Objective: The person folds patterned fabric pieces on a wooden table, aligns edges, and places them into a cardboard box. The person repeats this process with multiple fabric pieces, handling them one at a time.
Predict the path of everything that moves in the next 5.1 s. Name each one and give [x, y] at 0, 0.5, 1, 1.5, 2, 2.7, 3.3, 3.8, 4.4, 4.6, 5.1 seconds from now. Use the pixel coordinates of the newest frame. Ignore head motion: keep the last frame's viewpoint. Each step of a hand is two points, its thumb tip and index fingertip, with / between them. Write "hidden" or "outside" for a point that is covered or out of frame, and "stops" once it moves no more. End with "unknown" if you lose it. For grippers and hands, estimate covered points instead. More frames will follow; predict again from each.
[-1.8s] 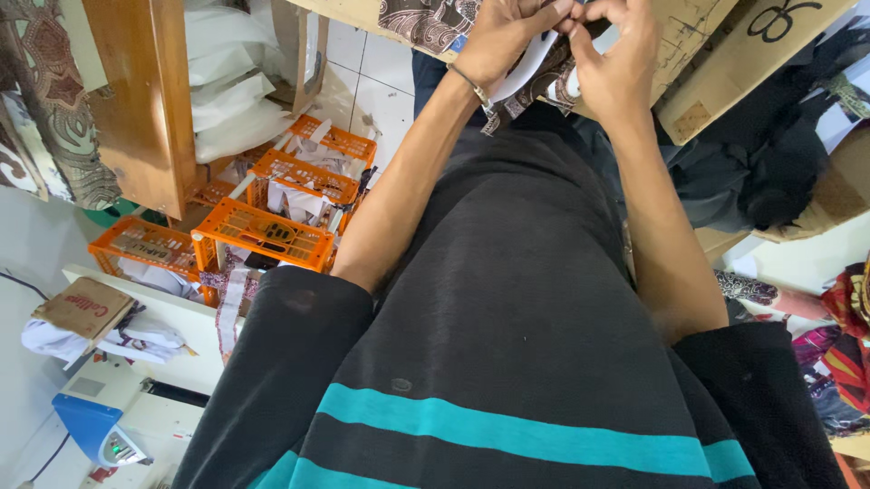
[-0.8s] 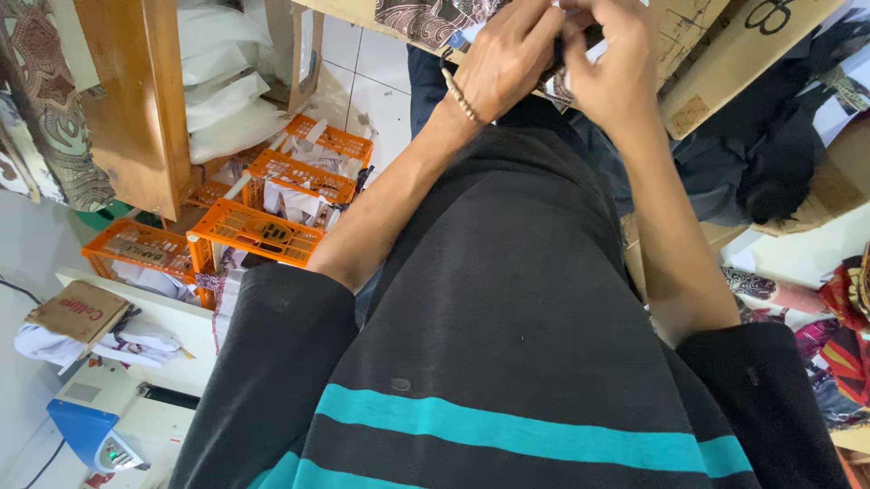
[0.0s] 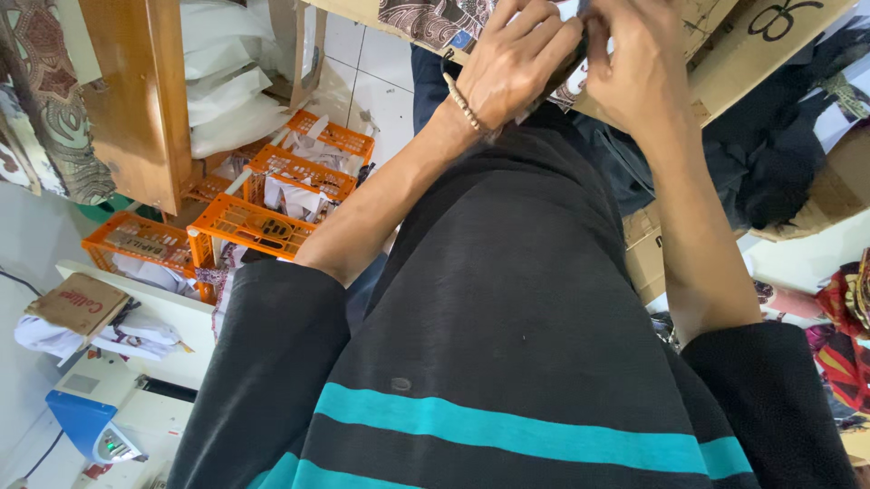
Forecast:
bundle of patterned fabric pieces: [574, 65] [572, 38] outside outside outside outside outside outside outside outside outside
left hand: [558, 52]/[574, 25] [558, 40]/[560, 21] [522, 30]/outside outside outside outside outside outside outside outside outside
right hand: [606, 30]/[594, 22] [606, 8]/outside outside outside outside outside outside outside outside outside outside

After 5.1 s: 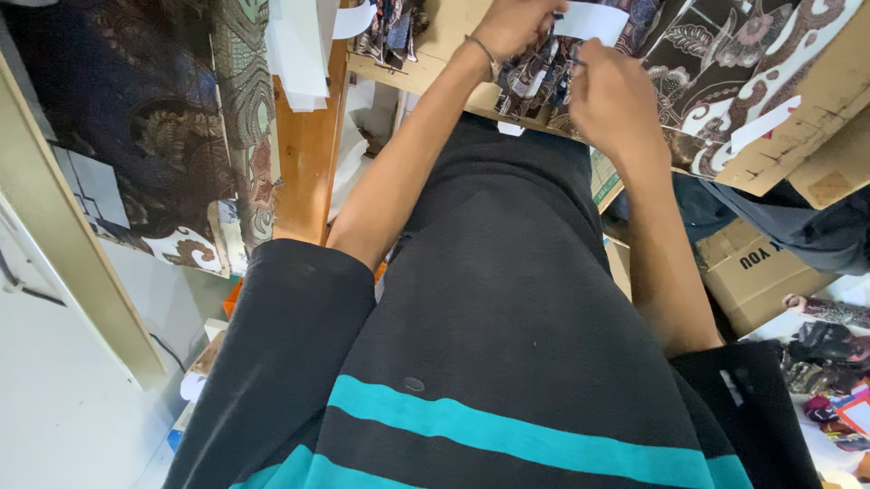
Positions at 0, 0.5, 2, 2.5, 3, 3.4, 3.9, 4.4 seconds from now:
bundle of patterned fabric pieces: [551, 57] [545, 60] [532, 23] [537, 25] [531, 37] [539, 29] [514, 38] [523, 23]
white paper label: hidden hidden [570, 13] [594, 37] [609, 85] [598, 84] [570, 65] [549, 3]
left hand: [554, 6]/[559, 14] [549, 44]/[560, 35] [571, 42]/[567, 38] [552, 32]/[560, 34] [556, 50]/[517, 3] [544, 38]/outside outside [558, 23]/[566, 33]
right hand: [581, 71]/[585, 63] [546, 27]/[557, 24] outside outside [622, 37]/[627, 42] [610, 39]/[618, 46] [573, 12]/[582, 16] outside

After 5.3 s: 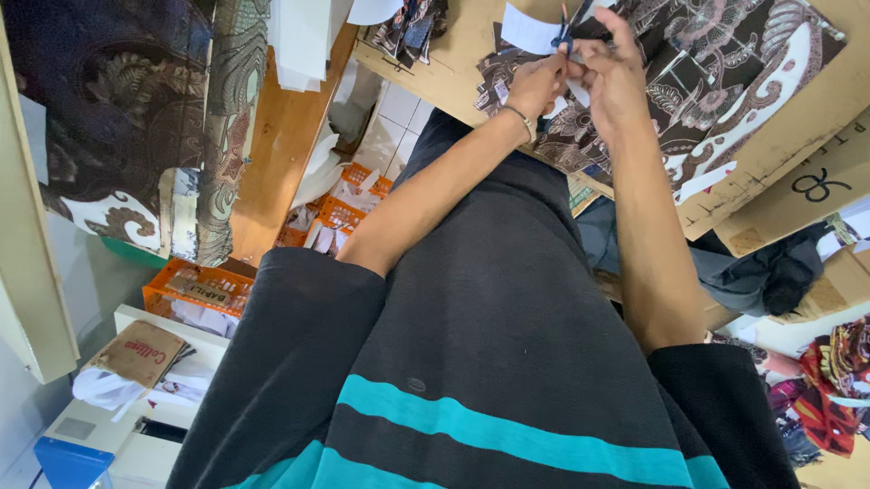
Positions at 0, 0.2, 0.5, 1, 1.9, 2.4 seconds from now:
bundle of patterned fabric pieces: [546, 57] [545, 60] [549, 64] [554, 72] [587, 96] [609, 92]
dark blue fabric tie strip: [563, 38] [557, 49] hidden hidden [584, 83] [540, 64]
left hand: [561, 52]/[565, 76] [560, 64]/[570, 77] [558, 63]/[563, 73] [561, 68]/[556, 82] [546, 88]/[534, 92] [486, 52]/[477, 66]
right hand: [587, 55]/[595, 11] [579, 73]/[588, 2] [564, 80]/[569, 4] [559, 88]/[558, 40] [673, 32]/[675, 31] [753, 77]/[757, 90]

